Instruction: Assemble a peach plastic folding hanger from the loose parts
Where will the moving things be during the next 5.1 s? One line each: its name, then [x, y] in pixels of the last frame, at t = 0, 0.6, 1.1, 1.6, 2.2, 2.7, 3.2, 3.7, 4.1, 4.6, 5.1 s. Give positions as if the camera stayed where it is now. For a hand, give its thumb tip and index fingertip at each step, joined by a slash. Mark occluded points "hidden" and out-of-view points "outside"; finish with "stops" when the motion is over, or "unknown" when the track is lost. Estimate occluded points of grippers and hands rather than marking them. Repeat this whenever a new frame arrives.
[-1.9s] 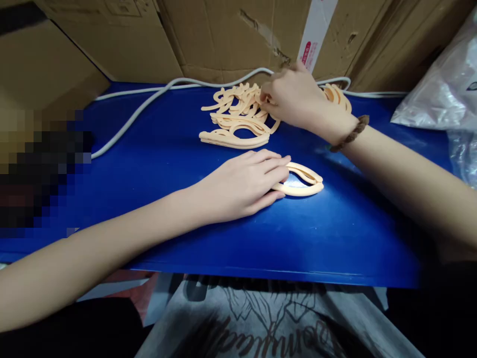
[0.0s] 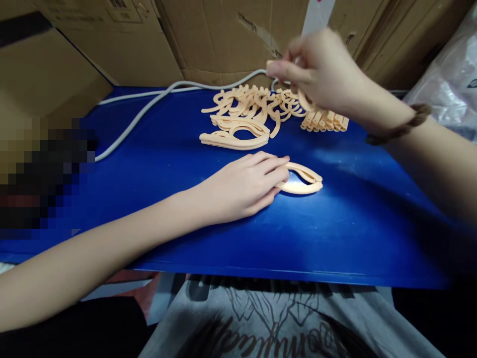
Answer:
small curved peach hanger end piece: [300, 92] [336, 163] [324, 166] [315, 163] [351, 144] [337, 142] [347, 146] [343, 151] [343, 155] [334, 154] [321, 160]
left hand: [278, 188]/[281, 184] [272, 185]/[281, 179] [271, 181]/[279, 179] [272, 181]/[279, 180] [273, 183]/[280, 180] [273, 183]/[281, 179] [273, 184]/[283, 177] [271, 183]/[286, 175] [271, 183]/[284, 176] stops
right hand: [265, 61]/[283, 86] [305, 142]/[310, 140] [316, 146]/[301, 147] [305, 165]/[311, 158] [321, 147]/[300, 158] [312, 152]/[313, 167] [318, 151]/[323, 170] [311, 155]/[340, 169] [324, 151]/[319, 172] [310, 158]/[311, 169] [307, 160]/[301, 169]

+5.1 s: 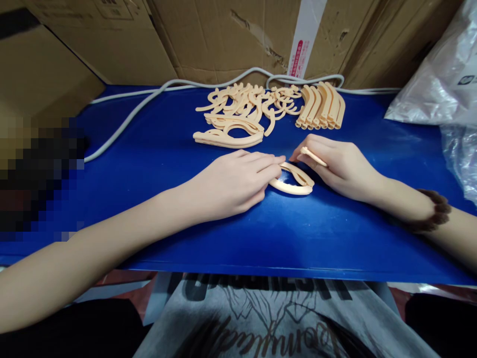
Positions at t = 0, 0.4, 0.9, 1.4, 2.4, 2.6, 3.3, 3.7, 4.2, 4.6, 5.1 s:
peach folding hanger body with hook: [283, 177] [275, 185] [268, 183] [268, 183] [271, 185] stops
small curved peach hanger end piece: [315, 157] [310, 163] [307, 168] [306, 171] [304, 175] [306, 174] [307, 177] stops
left hand: [267, 182]/[277, 176] [272, 196]/[267, 195] [271, 182]/[270, 180] [271, 178]/[265, 174] [272, 181]/[272, 176] [273, 177]/[271, 174] [271, 178]/[272, 175] stops
right hand: [300, 157]/[295, 166] [297, 165]/[286, 167] [295, 169]/[284, 166] [293, 172]/[280, 166] [294, 174]/[276, 166] [296, 173]/[278, 167] [297, 174]/[275, 168] [297, 174]/[275, 167] [295, 174]/[277, 166] [297, 172]/[276, 167] [292, 178]/[277, 167]

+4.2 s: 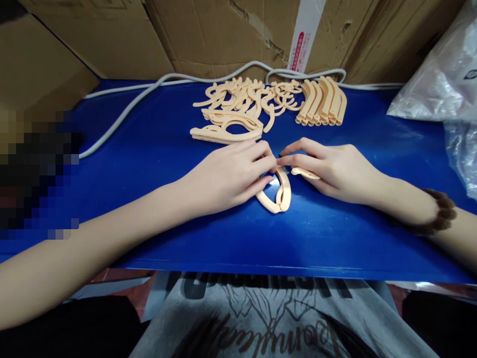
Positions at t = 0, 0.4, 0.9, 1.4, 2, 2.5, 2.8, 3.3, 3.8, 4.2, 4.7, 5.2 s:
small curved peach hanger end piece: [306, 174] [307, 174] [306, 177] [306, 177] [306, 176] [310, 174] [309, 170] [307, 168] [305, 159] [298, 161] [297, 165] [301, 167]
left hand: [271, 176]/[270, 172] [271, 178]/[272, 174] [272, 179]/[271, 174] [272, 178]/[270, 174] [271, 178]/[270, 174] [270, 178]/[271, 174] [270, 178]/[271, 174] [271, 178]/[272, 173] [271, 176]/[265, 176] [266, 171]/[261, 176] [271, 172]/[261, 178] [286, 202]/[264, 192]
right hand: [296, 172]/[277, 163] [298, 170]/[276, 164] [292, 176]/[277, 164] [291, 176]/[278, 163] [291, 177]/[278, 162] [290, 179]/[279, 164] [292, 190]/[281, 161] [291, 168]/[286, 167] [291, 163]/[299, 162] [294, 165]/[304, 172] [292, 171]/[292, 168] [291, 171]/[290, 170]

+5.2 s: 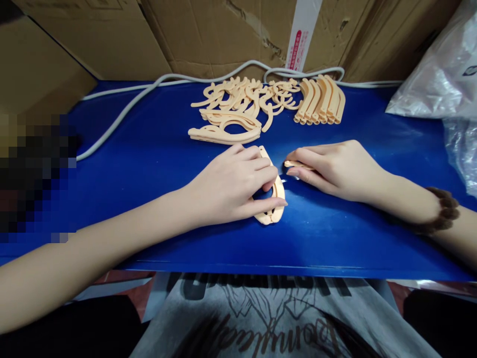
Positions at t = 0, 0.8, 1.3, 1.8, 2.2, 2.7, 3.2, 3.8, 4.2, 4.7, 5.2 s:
peach folding hanger body with hook: [268, 187] [266, 189] [271, 185] [271, 185] [269, 185] [270, 182] [272, 181] [271, 181] [272, 178] [275, 173] [278, 172]
small curved peach hanger end piece: [300, 166] [301, 168] [301, 168] [301, 168] [301, 168] [301, 168] [301, 166] [301, 167] [301, 165] [298, 149] [310, 132]
left hand: [284, 201]/[263, 191] [256, 182]/[264, 186] [276, 190]/[264, 183] [280, 202]/[265, 185] [269, 202]/[261, 188] [271, 192]/[259, 187] [271, 187]/[262, 181] [271, 188]/[253, 191] [272, 186]/[258, 189] [273, 181]/[265, 182] [274, 182]/[268, 184]
right hand: [289, 170]/[289, 169] [289, 175]/[288, 168] [289, 177]/[287, 167] [288, 178]/[286, 167] [288, 178]/[286, 166] [288, 178]/[284, 162] [290, 174]/[286, 163] [289, 175]/[285, 164] [289, 170]/[291, 167] [296, 154]/[293, 157] [305, 131]/[316, 156]

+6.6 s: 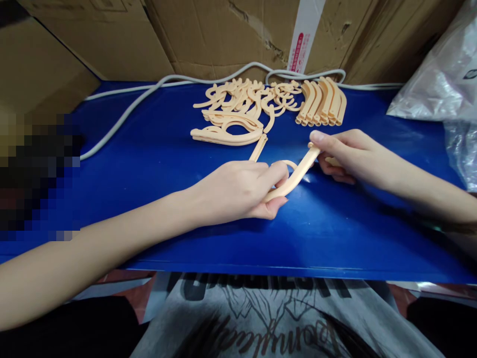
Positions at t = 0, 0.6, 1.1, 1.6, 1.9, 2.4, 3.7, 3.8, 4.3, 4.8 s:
peach folding hanger body with hook: [283, 177] [284, 178] [283, 179] [283, 179] [282, 180] [275, 181] [269, 189] [273, 185] [278, 194] [283, 186]
small curved peach hanger end piece: [330, 159] [332, 165] [332, 166] [327, 163] hidden hidden [317, 177] [320, 176] [323, 177] [318, 175]
left hand: [277, 191]/[273, 192] [277, 192]/[273, 193] [278, 194]/[273, 194] [279, 194]/[273, 194] [281, 195]/[271, 195] [263, 164]/[269, 156] [272, 173]/[270, 172] [276, 175]/[271, 173] [269, 179]/[268, 171] [269, 173]/[265, 170]
right hand: [309, 129]/[318, 166] [304, 143]/[330, 178] [305, 147]/[332, 180] [300, 149]/[332, 177] [298, 151]/[331, 176] [297, 155]/[325, 174] [294, 194]/[298, 177] [296, 192]/[307, 180] [295, 191]/[313, 181] [304, 179]/[306, 171]

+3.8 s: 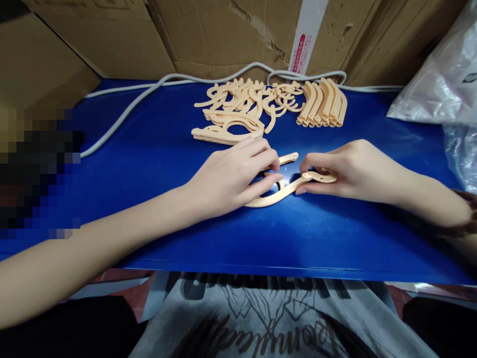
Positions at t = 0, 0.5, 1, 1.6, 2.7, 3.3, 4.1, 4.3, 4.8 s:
peach folding hanger body with hook: [274, 185] [279, 194] [284, 186] [276, 158] [275, 175] [277, 180] stops
small curved peach hanger end piece: [320, 177] [324, 178] [319, 176] [334, 158] [315, 161] [305, 168] stops
left hand: [277, 175]/[272, 173] [270, 180]/[269, 172] [270, 174]/[266, 170] [268, 143]/[275, 144] [281, 154]/[271, 161] [279, 154]/[275, 171] [281, 166]/[279, 163] [276, 170]/[279, 162] [271, 184]/[281, 145]
right hand: [297, 192]/[307, 181] [296, 192]/[314, 182] [305, 180]/[307, 172] [315, 159]/[325, 156] [297, 166]/[302, 165] [294, 173]/[292, 167] [294, 175]/[294, 178] [292, 177]/[288, 175] [297, 175]/[286, 170]

